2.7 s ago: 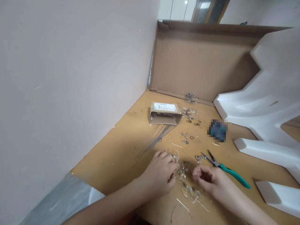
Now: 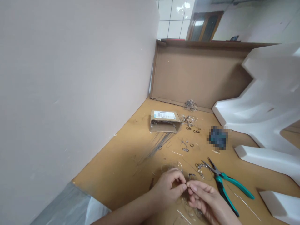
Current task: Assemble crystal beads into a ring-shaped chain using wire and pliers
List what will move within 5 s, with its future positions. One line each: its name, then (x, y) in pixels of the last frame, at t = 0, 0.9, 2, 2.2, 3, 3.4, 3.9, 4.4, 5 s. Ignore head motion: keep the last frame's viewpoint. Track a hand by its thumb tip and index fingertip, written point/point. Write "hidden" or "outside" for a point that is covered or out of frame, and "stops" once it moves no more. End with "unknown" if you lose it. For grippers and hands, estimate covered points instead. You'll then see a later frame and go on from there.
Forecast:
crystal bead and wire ring chain: (184, 187) (188, 195) (192, 192) (194, 196) (191, 180) (192, 180) (192, 183) (192, 181) (187, 179)
small dark wire loop: (187, 185) (191, 191) (189, 178) (191, 175) (188, 167) (188, 167) (187, 172) (191, 170) (190, 166)
left hand: (186, 188)/(185, 190) (189, 195)/(190, 196) (188, 180)/(189, 186) (189, 176)/(189, 181) (190, 173)/(187, 171) (188, 171)/(186, 174) (189, 179)/(193, 169) (189, 177)/(194, 167) (186, 168)/(191, 169)
right hand: (190, 186)/(186, 185) (205, 175)/(202, 178) (186, 179)/(186, 187) (189, 175)/(189, 181) (188, 168)/(186, 174) (189, 169)/(187, 170) (187, 172)/(190, 177) (193, 172)/(191, 174) (193, 171)/(191, 173)

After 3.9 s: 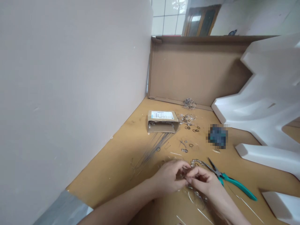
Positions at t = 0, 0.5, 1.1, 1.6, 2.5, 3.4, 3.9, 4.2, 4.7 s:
crystal bead and wire ring chain: (191, 186) (191, 185) (186, 182) (182, 177) (176, 191) (176, 189) (177, 184) (183, 185) (192, 184)
small dark wire loop: (186, 175) (190, 173) (189, 169) (187, 168) (189, 174) (184, 174) (184, 171) (185, 172) (188, 173)
left hand: (188, 183)/(192, 171) (188, 181)/(193, 169) (185, 171)/(191, 171) (173, 160)/(175, 165) (187, 177)/(189, 184) (181, 176)/(182, 172) (179, 170)/(179, 173) (185, 175)/(184, 176) (185, 174)/(184, 172)
right hand: (186, 176)/(189, 180) (193, 174)/(191, 177) (192, 174)/(190, 177) (191, 175)/(192, 179) (189, 175)/(191, 178) (186, 176)/(187, 180) (186, 175)/(187, 180) (185, 178)/(185, 183) (189, 170)/(188, 176)

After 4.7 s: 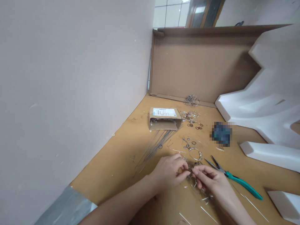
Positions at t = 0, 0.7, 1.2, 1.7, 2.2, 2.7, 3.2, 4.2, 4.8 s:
crystal bead and wire ring chain: (195, 182) (195, 188) (194, 183) (194, 180) (195, 178) (191, 163) (186, 167) (179, 164) (180, 165)
small dark wire loop: (191, 171) (192, 169) (191, 173) (193, 170) (192, 167) (195, 167) (200, 164) hidden hidden
left hand: (188, 172)/(187, 170) (189, 172)/(188, 175) (186, 179)/(187, 177) (191, 178)/(195, 169) (191, 168)/(195, 170) (185, 165)/(187, 168) (173, 151)/(175, 155) (165, 146)/(161, 152) (167, 153)/(164, 155)
right hand: (192, 169)/(191, 174) (192, 168)/(192, 175) (191, 174)/(196, 177) (194, 177)/(197, 179) (196, 172)/(196, 179) (198, 174)/(199, 180) (206, 172)/(209, 178) (201, 167)/(199, 159) (200, 162)/(197, 161)

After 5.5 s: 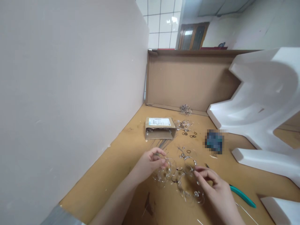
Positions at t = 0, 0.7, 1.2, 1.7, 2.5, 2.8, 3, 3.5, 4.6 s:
crystal bead and wire ring chain: (179, 178) (186, 190) (183, 186) (196, 176) (193, 189) (189, 189) stops
left hand: (168, 160)/(165, 156) (175, 175)/(183, 178) (199, 218)/(203, 214) outside/(191, 219) (182, 179)/(184, 175) (184, 183)/(182, 182) (181, 180)/(180, 178) (193, 189)/(191, 184) (185, 175)/(183, 180)
right hand: (195, 173)/(199, 183) (195, 176)/(196, 178) (197, 177)/(194, 172) (211, 177)/(211, 173) (208, 188)/(207, 187) (201, 187)/(200, 184) (200, 187)/(198, 179) (194, 183)/(193, 182) (204, 181)/(199, 175)

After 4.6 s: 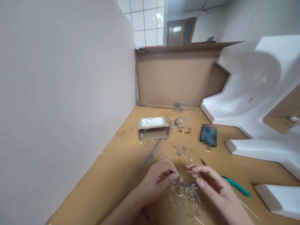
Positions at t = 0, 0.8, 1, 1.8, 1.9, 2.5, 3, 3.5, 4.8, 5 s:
crystal bead and wire ring chain: (184, 189) (180, 184) (178, 183) (180, 182) (180, 181) (181, 184) (183, 187) (183, 194) (176, 183) (177, 183)
left hand: (178, 175)/(177, 180) (172, 162)/(169, 166) (172, 162)/(169, 166) (170, 164)/(170, 168) (170, 163)/(169, 167) (172, 168)/(172, 171) (175, 171)/(177, 174) (178, 170)/(176, 174) (171, 163)/(168, 164) (171, 164)/(169, 165)
right hand: (198, 179)/(194, 172) (197, 181)/(194, 183) (195, 179)/(191, 180) (195, 182)/(187, 168) (193, 184)/(187, 169) (196, 187)/(192, 176) (195, 180)/(192, 181) (191, 180)/(190, 190) (191, 190)/(188, 180) (189, 190)/(186, 186)

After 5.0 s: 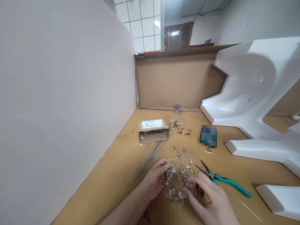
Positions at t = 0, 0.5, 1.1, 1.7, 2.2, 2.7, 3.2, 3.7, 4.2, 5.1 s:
crystal bead and wire ring chain: (177, 184) (175, 186) (176, 179) (178, 181) (178, 183) (178, 183) (178, 181) (176, 179) (175, 180) (181, 179)
small dark wire loop: hidden hidden hidden hidden (171, 199) (168, 198) (167, 195) (166, 195) (165, 189) (176, 198)
left hand: (171, 165)/(169, 167) (171, 166)/(169, 169) (168, 161)/(166, 165) (169, 163)/(167, 166) (174, 169)/(171, 170) (175, 173)/(174, 175) (174, 172)/(172, 174) (173, 167)/(170, 171) (176, 178)/(173, 179) (172, 164)/(170, 170)
right hand: (188, 191)/(186, 187) (192, 197)/(189, 200) (195, 182)/(194, 189) (192, 182)/(190, 183) (194, 175)/(192, 174) (197, 177)/(192, 171) (205, 179)/(195, 168) (209, 179)/(195, 170) (219, 171)/(199, 164) (212, 172)/(200, 164)

